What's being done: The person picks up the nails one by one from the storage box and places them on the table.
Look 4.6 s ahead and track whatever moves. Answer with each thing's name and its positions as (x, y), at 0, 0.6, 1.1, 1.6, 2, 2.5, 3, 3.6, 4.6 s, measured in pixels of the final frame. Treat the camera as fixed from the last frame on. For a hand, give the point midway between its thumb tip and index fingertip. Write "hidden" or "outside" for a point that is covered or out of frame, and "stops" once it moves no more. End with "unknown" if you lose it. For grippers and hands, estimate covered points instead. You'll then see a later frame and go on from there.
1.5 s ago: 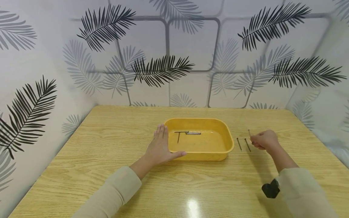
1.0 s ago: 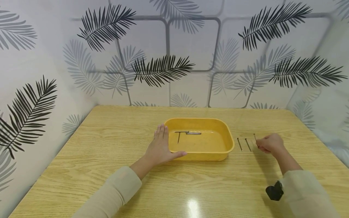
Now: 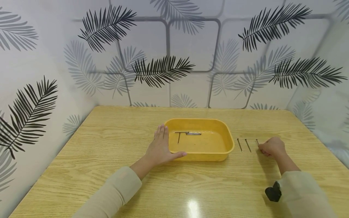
right hand: (256, 148) (255, 148) (256, 147) (256, 146) (254, 142) (246, 138) (240, 131) (232, 123) (218, 121)

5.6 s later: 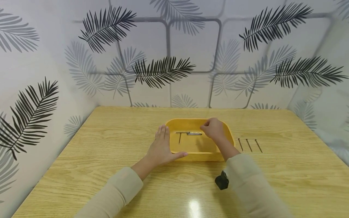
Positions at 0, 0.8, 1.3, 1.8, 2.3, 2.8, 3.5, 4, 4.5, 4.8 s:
dark metal nail: (180, 138) (180, 138) (180, 138) (180, 138) (181, 138) (181, 139) (183, 139) (184, 135) (186, 132) (188, 130)
right hand: (202, 127) (185, 133) (183, 136) (182, 138) (183, 138) (186, 139) (187, 139) (189, 137) (189, 137) (190, 134)

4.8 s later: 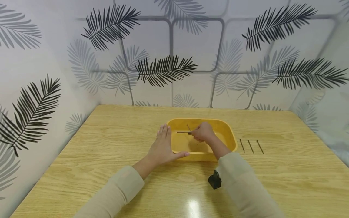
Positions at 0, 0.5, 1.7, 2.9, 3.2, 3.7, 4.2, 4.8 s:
dark metal nail: (190, 130) (194, 128) (203, 125) (212, 122) (215, 122) (218, 120) (223, 119) (231, 120)
right hand: (192, 133) (196, 132) (204, 128) (213, 126) (215, 125) (218, 124) (223, 123) (231, 124)

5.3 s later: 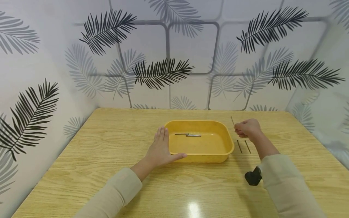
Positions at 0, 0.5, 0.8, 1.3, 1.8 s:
dark metal nail: (233, 122) (238, 124) (241, 125) (247, 126) (253, 128)
right hand: (231, 126) (235, 128) (239, 128) (243, 129) (249, 131)

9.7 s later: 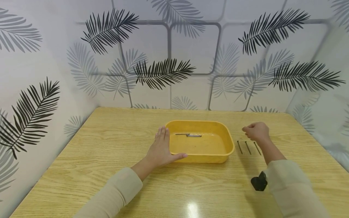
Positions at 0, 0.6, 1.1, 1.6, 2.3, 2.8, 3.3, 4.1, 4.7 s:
right hand: (239, 129) (232, 126) (224, 124) (216, 125) (205, 129) (199, 133) (199, 135) (199, 137) (197, 138)

